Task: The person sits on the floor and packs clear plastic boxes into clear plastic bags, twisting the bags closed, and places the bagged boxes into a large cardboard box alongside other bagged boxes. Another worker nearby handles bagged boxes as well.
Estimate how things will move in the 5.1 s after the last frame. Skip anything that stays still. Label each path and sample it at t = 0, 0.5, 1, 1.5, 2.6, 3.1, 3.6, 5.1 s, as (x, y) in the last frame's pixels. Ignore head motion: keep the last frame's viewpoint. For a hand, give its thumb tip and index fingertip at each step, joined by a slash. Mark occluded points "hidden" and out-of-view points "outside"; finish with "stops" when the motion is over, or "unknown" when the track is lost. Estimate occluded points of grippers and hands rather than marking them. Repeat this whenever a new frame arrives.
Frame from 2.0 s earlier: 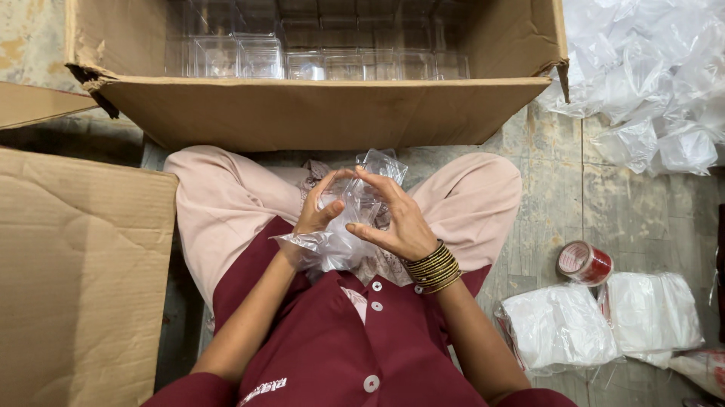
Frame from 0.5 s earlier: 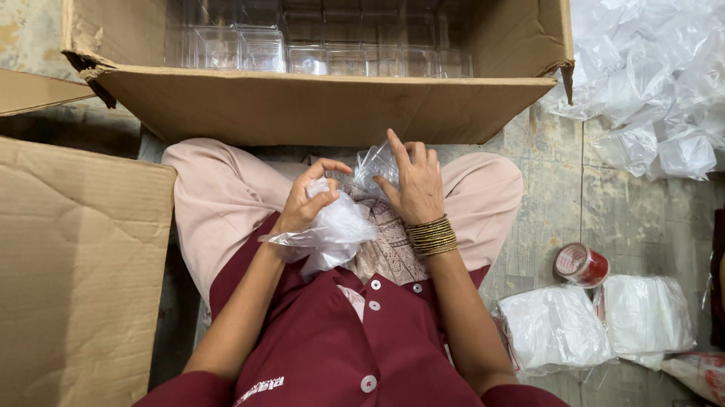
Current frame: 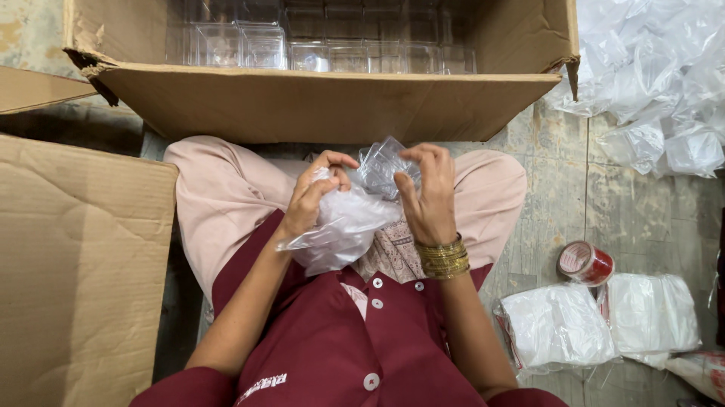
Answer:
bunch of clear plastic bags: (338, 224) (344, 228) (355, 218) (345, 209) (341, 218) (358, 217) (361, 219) (368, 226)
clear plastic box: (383, 170) (383, 170) (382, 167) (376, 168) (568, 135) (590, 129) stops
left hand: (336, 182)/(353, 167) (360, 198)/(361, 201) (363, 166)/(359, 139) (360, 147)/(368, 146) (342, 178)/(353, 176) (367, 175)/(367, 177) (363, 179)/(365, 181) (366, 172)/(363, 148)
right hand: (389, 175)/(403, 150) (418, 184)/(408, 188) (416, 177)/(408, 156) (401, 164)/(395, 148) (578, 125)/(574, 120) (506, 150)/(482, 147) (393, 183)/(389, 196) (404, 171)/(402, 156)

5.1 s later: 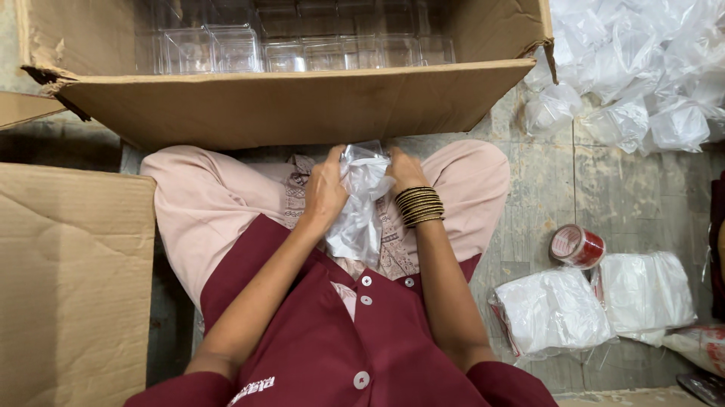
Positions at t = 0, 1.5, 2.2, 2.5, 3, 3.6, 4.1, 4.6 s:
bunch of clear plastic bags: (356, 224) (333, 235) (343, 220) (344, 216) (346, 216) (350, 221) (350, 229) (345, 223)
clear plastic box: (365, 170) (343, 198) (546, 119) (559, 105) stops
left hand: (350, 169)/(344, 145) (347, 205)/(360, 188) (338, 195)/(352, 162) (331, 183)/(344, 169) (337, 159)/(342, 175) (351, 173)/(354, 174) (357, 190)/(360, 180) (347, 174)/(351, 177)
right hand: (390, 166)/(387, 151) (376, 197)/(369, 198) (541, 123)/(537, 124) (555, 93)/(560, 93) (368, 177)/(367, 186) (371, 179)/(368, 187) (392, 173)/(379, 183) (375, 179)/(371, 189)

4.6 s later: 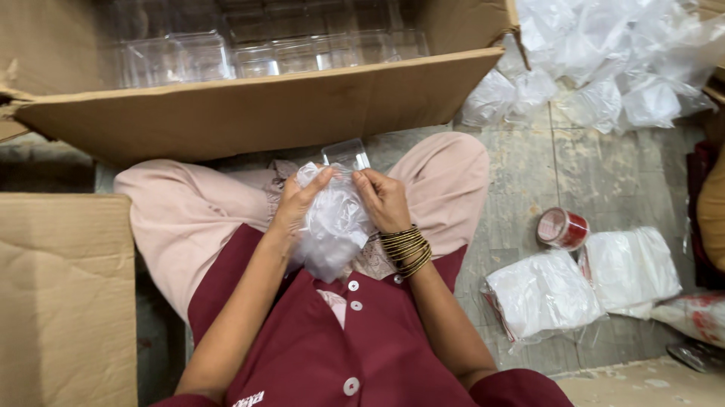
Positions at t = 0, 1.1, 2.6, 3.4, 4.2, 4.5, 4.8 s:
bunch of clear plastic bags: (331, 224) (316, 205) (302, 210) (292, 204) (299, 214) (295, 213) (291, 214)
clear plastic box: (346, 157) (335, 167) (521, 93) hidden hidden hidden hidden
clear plastic box: hidden hidden hidden hidden (181, 40) (335, 171) (359, 178)
left hand: (328, 174)/(332, 177) (322, 148)/(315, 135) (302, 189)/(311, 175) (320, 170)/(322, 160) (314, 170)/(319, 156) (316, 177)/(328, 162) (308, 178)/(322, 166)
right hand: (357, 177)/(354, 188) (342, 157)/(345, 142) (538, 91)/(541, 95) outside (210, 13)/(207, 7) (353, 179)/(339, 163) (375, 175)/(385, 161)

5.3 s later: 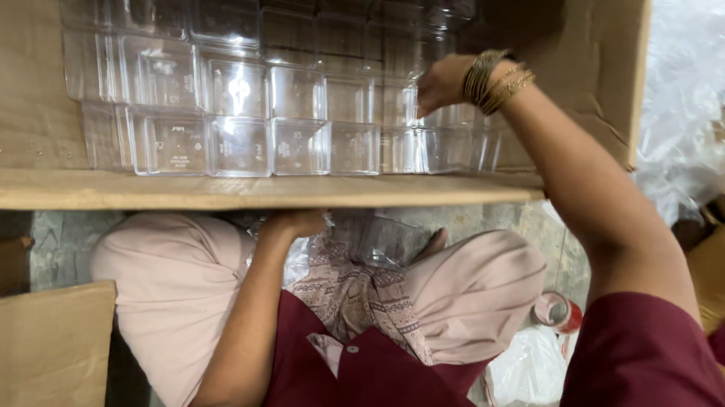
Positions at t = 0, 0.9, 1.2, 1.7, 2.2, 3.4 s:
bunch of clear plastic bags: (294, 260) (296, 261) (293, 251) (293, 244) (301, 251) (297, 243)
clear plastic box: (301, 147) (300, 156) (327, 136) (341, 122) (318, 136) hidden
clear plastic box: (233, 88) (233, 88) (233, 88) (233, 88) (233, 88) (228, 118)
right hand: (410, 117)/(411, 101) (297, 170)/(297, 124) (333, 106)/(304, 38) (386, 107)/(373, 74) (353, 161)/(317, 83) (234, 147)/(233, 36)

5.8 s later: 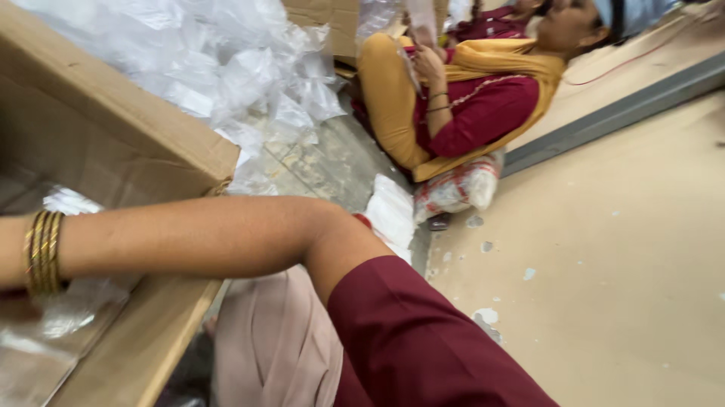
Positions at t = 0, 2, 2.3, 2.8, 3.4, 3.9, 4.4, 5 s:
clear plastic box: hidden outside outside outside outside outside (122, 340) outside
right hand: outside/(3, 317) outside outside outside outside outside (145, 330)/(127, 279) outside

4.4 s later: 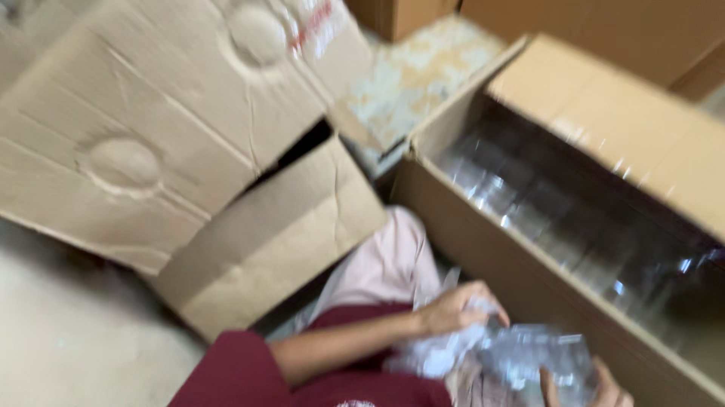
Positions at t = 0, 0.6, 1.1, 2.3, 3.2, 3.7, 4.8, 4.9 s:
bunch of clear plastic bags: (442, 345) (464, 339) (459, 356) (465, 373) (435, 387) (457, 389) (460, 375) (452, 369)
clear plastic box: (544, 362) (538, 363) (538, 363) (538, 363) (538, 363) (525, 365) outside outside
left hand: (484, 321)/(500, 322) (492, 289)/(514, 309) (497, 316)/(504, 333) (498, 355)/(501, 349) (477, 377)/(489, 375) (516, 348)/(530, 330) (500, 359)/(511, 356) (483, 345)/(502, 344)
right hand: (541, 378)/(592, 375) (489, 363)/(533, 342) (503, 347)/(519, 352) (530, 372)/(519, 375) (546, 406)/(529, 393) (562, 406)/(570, 378) outside outside

